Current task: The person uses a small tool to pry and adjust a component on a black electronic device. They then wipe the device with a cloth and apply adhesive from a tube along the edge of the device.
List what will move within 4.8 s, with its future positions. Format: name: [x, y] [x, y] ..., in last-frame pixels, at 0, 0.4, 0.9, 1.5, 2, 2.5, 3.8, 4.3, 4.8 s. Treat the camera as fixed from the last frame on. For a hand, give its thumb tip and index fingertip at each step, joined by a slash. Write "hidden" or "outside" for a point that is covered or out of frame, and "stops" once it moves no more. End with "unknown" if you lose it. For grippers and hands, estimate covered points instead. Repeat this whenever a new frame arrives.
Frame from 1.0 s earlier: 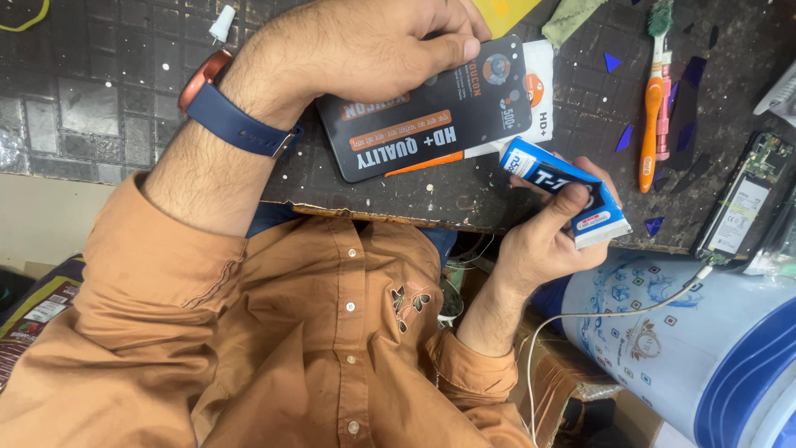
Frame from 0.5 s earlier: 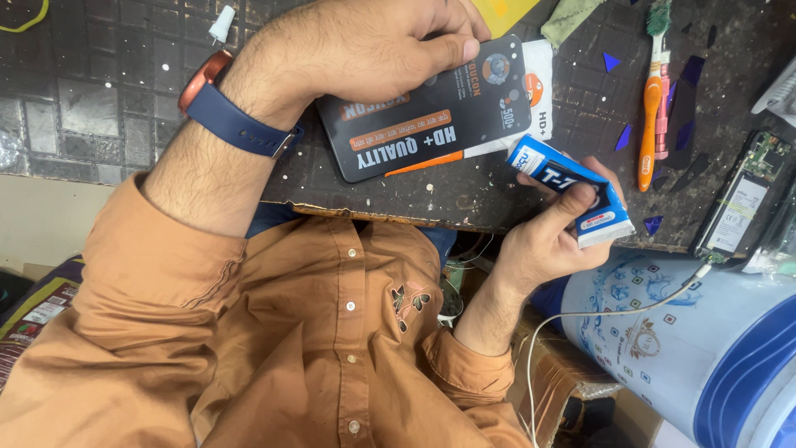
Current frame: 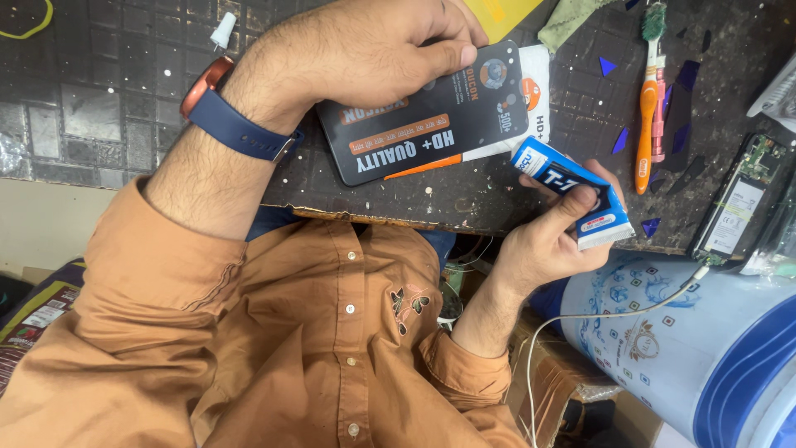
blue and white adhesive tube: [571, 187] [573, 187] [575, 185] [576, 184] [573, 178] [590, 187] [627, 90] [629, 66] [594, 6]
black phone with HD+ Quality screen film: [423, 115] [421, 115] [421, 115] [422, 117] [421, 118] [419, 112] [429, 137] [436, 113] [438, 101]
white and orange HD+ packet: [476, 151] [476, 151] [476, 151] [476, 151] [476, 151] [476, 151] [498, 58] [494, 23] outside
left hand: [488, 51]/[484, 58] [486, 51]/[489, 56] [486, 52]/[492, 53] [484, 55]/[491, 53] [485, 56]/[493, 55] [475, 48]/[468, 56] [461, 60]/[440, 63] [452, 33]/[429, 43] [454, 12]/[439, 29]
right hand: [593, 187]/[592, 166] [597, 188]/[597, 165] [600, 188]/[601, 166] [602, 186]/[602, 165] [599, 182]/[602, 161] [616, 198]/[621, 174] [656, 106]/[629, 81] [654, 92]/[625, 65] [642, 14]/[595, 1]

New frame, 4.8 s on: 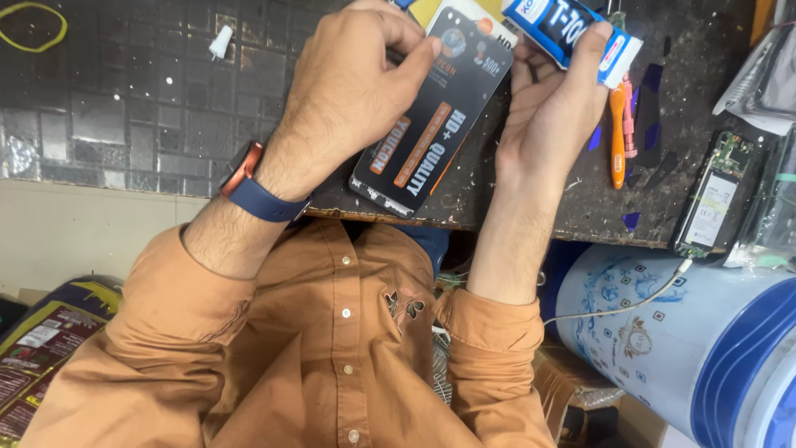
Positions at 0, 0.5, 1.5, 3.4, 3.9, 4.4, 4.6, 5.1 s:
blue and white adhesive tube: [568, 27] [581, 68] [530, 250] [479, 221] [487, 219] [494, 221] [497, 222] [506, 223]
white and orange HD+ packet: [473, 17] [426, 23] [379, 136] stops
left hand: [447, 36]/[433, 50] [442, 43]/[431, 55] [435, 18]/[422, 47] [437, 9]/[420, 38] [426, 27]/[411, 43] [422, 27]/[403, 47] stops
right hand: [611, 36]/[570, 24] [617, 85]/[575, 64] [559, 265]/[552, 238] [495, 236]/[498, 210] [504, 234]/[507, 210] [510, 237]/[514, 211] [512, 238]/[516, 212] [521, 237]/[525, 212]

